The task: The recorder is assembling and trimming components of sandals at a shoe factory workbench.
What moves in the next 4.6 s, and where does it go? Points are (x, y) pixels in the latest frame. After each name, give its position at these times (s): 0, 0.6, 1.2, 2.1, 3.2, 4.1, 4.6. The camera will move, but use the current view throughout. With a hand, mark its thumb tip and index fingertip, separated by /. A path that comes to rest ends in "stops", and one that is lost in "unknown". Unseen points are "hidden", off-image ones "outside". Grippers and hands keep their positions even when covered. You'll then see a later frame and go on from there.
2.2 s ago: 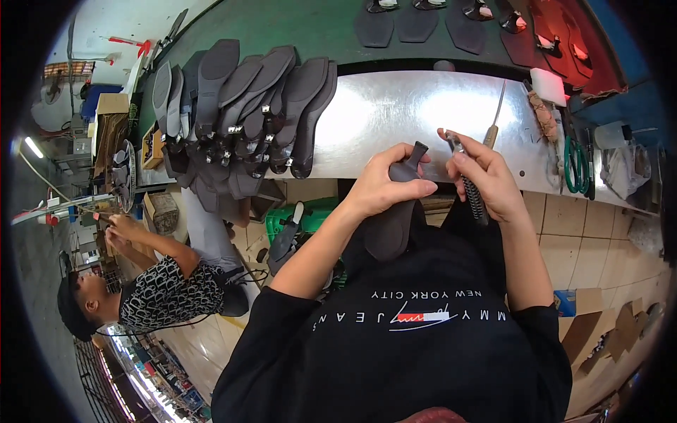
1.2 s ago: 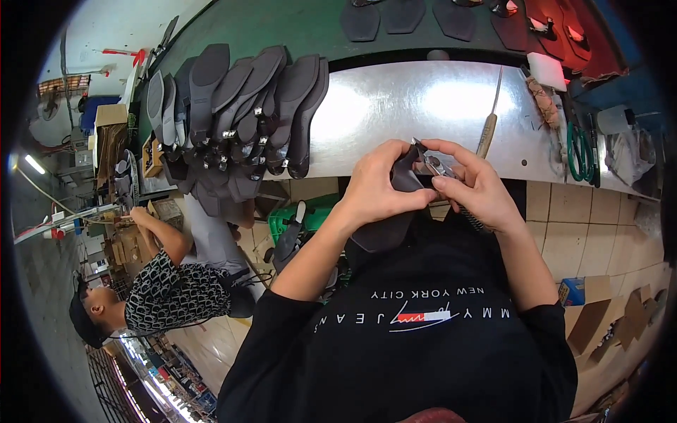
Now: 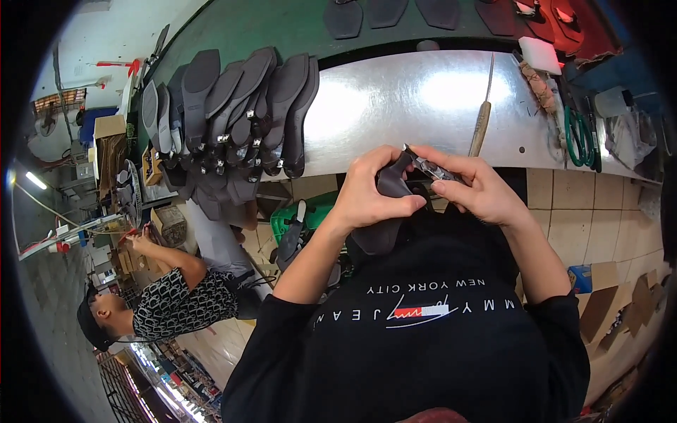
black heeled sandal sole: (385, 206) (383, 209) (371, 208) hidden hidden hidden hidden
black heeled sandal sole: (343, 17) (343, 17) (343, 17) (343, 17) (460, 125) (429, 180) (428, 183)
silver and black utility knife: (440, 178) (426, 176) (505, 86) (530, 101) stops
left hand: (418, 203)/(403, 173) (419, 194)/(405, 179) (374, 145)/(389, 142) (264, 32)/(238, 23) (413, 124)/(416, 100) (382, 183)/(384, 148) (384, 191)/(389, 154)
right hand: (435, 188)/(416, 152) (432, 182)/(411, 151) (511, 86)/(506, 52) (481, 102)/(481, 63) (488, 120)/(482, 73) (439, 208)/(431, 163) (441, 205)/(428, 162)

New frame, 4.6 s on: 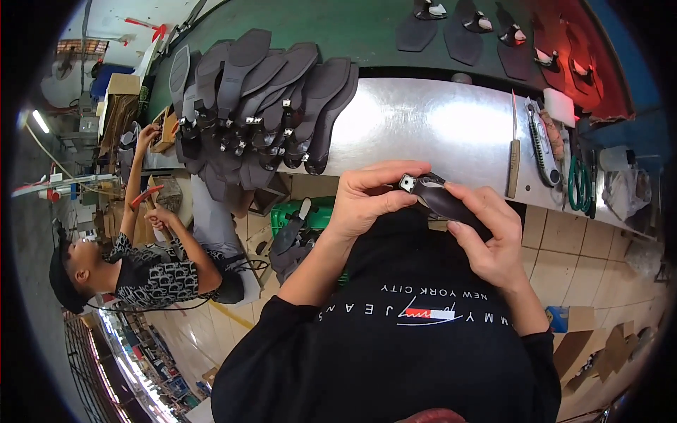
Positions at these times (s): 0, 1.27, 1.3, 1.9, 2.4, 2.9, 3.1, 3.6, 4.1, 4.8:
black heeled sandal sole: (446, 203) (436, 207) (436, 208) (434, 235) (434, 259) (432, 251) (434, 239) (421, 107) (446, 117) (448, 146)
wooden-handled awl: (514, 146) (514, 146) (514, 146) (514, 146) (514, 146) (514, 146) (514, 146) (514, 129) (423, 179) (444, 187)
left hand: (407, 204)/(418, 171) (417, 205)/(432, 175) (418, 205)/(432, 176) (414, 237)/(425, 208) (413, 241)/(428, 237) (422, 241)/(427, 239) (426, 233)/(427, 225) (370, 135)/(381, 125) (394, 141)/(407, 144) (340, 130)/(394, 151)
right hand: (457, 224)/(455, 185) (446, 228)/(442, 212) (445, 230)/(441, 213) (436, 261)/(437, 252) (444, 270)/(452, 264) (438, 252)/(448, 248) (439, 240)/(447, 233) (514, 141)/(519, 116) (431, 183)/(426, 151) (440, 183)/(426, 174)

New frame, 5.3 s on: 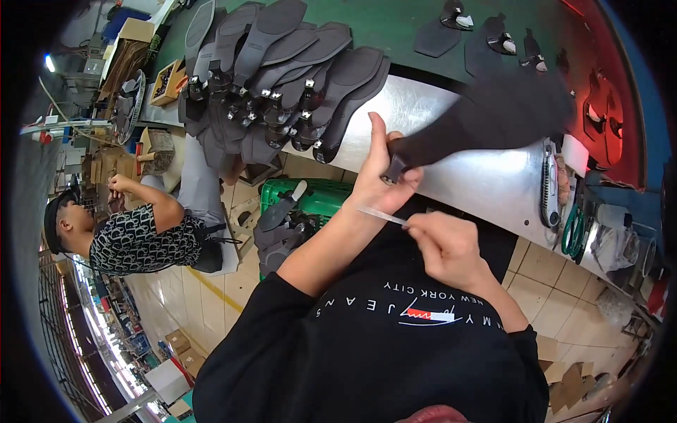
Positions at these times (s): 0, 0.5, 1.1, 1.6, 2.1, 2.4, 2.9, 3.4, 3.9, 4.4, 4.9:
black heeled sandal sole: (481, 125) (403, 94) (393, 99) (416, 110) (408, 109) (392, 95) (297, 10) (228, 30) stops
black heeled sandal sole: (441, 32) (441, 32) (441, 32) (441, 32) (441, 32) (441, 32) (441, 32) (441, 32) (431, 25) (488, 159) (459, 195)
wooden-handled awl: (407, 224) (433, 191) (427, 202) (435, 211) (456, 223) (458, 192) (500, 193) (515, 170) (531, 165) (532, 175) (534, 186)
left hand: (370, 117)/(404, 145) (382, 113)/(408, 151) (379, 114)/(412, 153) (402, 113)/(433, 117) (444, 169)/(431, 122) (444, 177)/(431, 118) (288, 60)/(305, 38) (367, 1)/outside (439, 28)/(429, 20) (471, 137)/(477, 117) (419, 180)/(429, 154)
right hand: (427, 222)/(424, 218) (437, 199)/(438, 198) (433, 204)/(442, 156) (448, 202)/(452, 155) (458, 196)/(450, 163) (459, 187)/(448, 162) (510, 180)/(495, 155) (512, 170)/(507, 151) (532, 180)/(536, 162) (532, 174)/(526, 145) (464, 228)/(481, 198)

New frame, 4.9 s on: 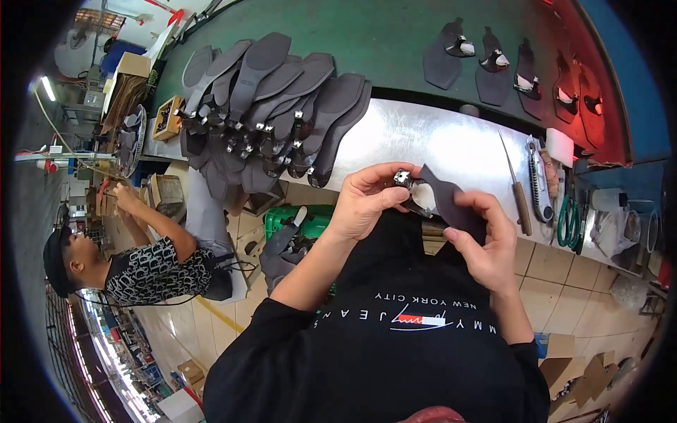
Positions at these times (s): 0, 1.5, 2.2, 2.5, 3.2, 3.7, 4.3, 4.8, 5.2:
black heeled sandal sole: (444, 203) (450, 229) (442, 221) (441, 221) (433, 224) (431, 234) (434, 176) (426, 142) (453, 159)
wooden-handled awl: (515, 185) (515, 185) (515, 185) (515, 185) (515, 185) (515, 185) (466, 208) (426, 225) (444, 215)
left hand: (402, 193)/(409, 167) (407, 217)/(430, 195) (413, 208)/(426, 181) (413, 208)/(427, 182) (413, 196)/(430, 197) (420, 213)/(427, 217) (367, 176)/(378, 169) (385, 169)/(393, 174) (399, 172)/(408, 184)
right hand: (450, 234)/(462, 202) (447, 237)/(447, 200) (438, 240)/(441, 222) (434, 236)/(440, 222) (442, 226)/(452, 222) (436, 229)/(445, 228) (496, 176)/(505, 157) (438, 223)/(428, 195) (442, 206)/(431, 194)

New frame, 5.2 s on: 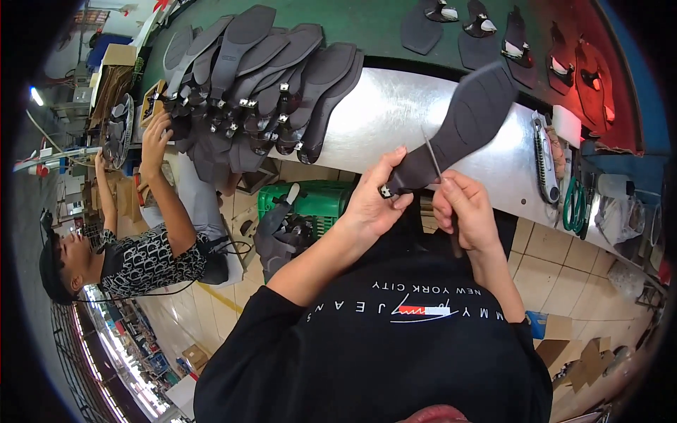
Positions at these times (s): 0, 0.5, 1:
black heeled sandal sole: (453, 132) (461, 143) (467, 136)
wooden-handled awl: (444, 192) (443, 192) (398, 222)
left hand: (394, 146)/(405, 158) (351, 130)/(401, 155) (330, 124)/(392, 152)
right hand: (442, 183)/(429, 169) (440, 182)/(422, 172) (403, 222)/(404, 217)

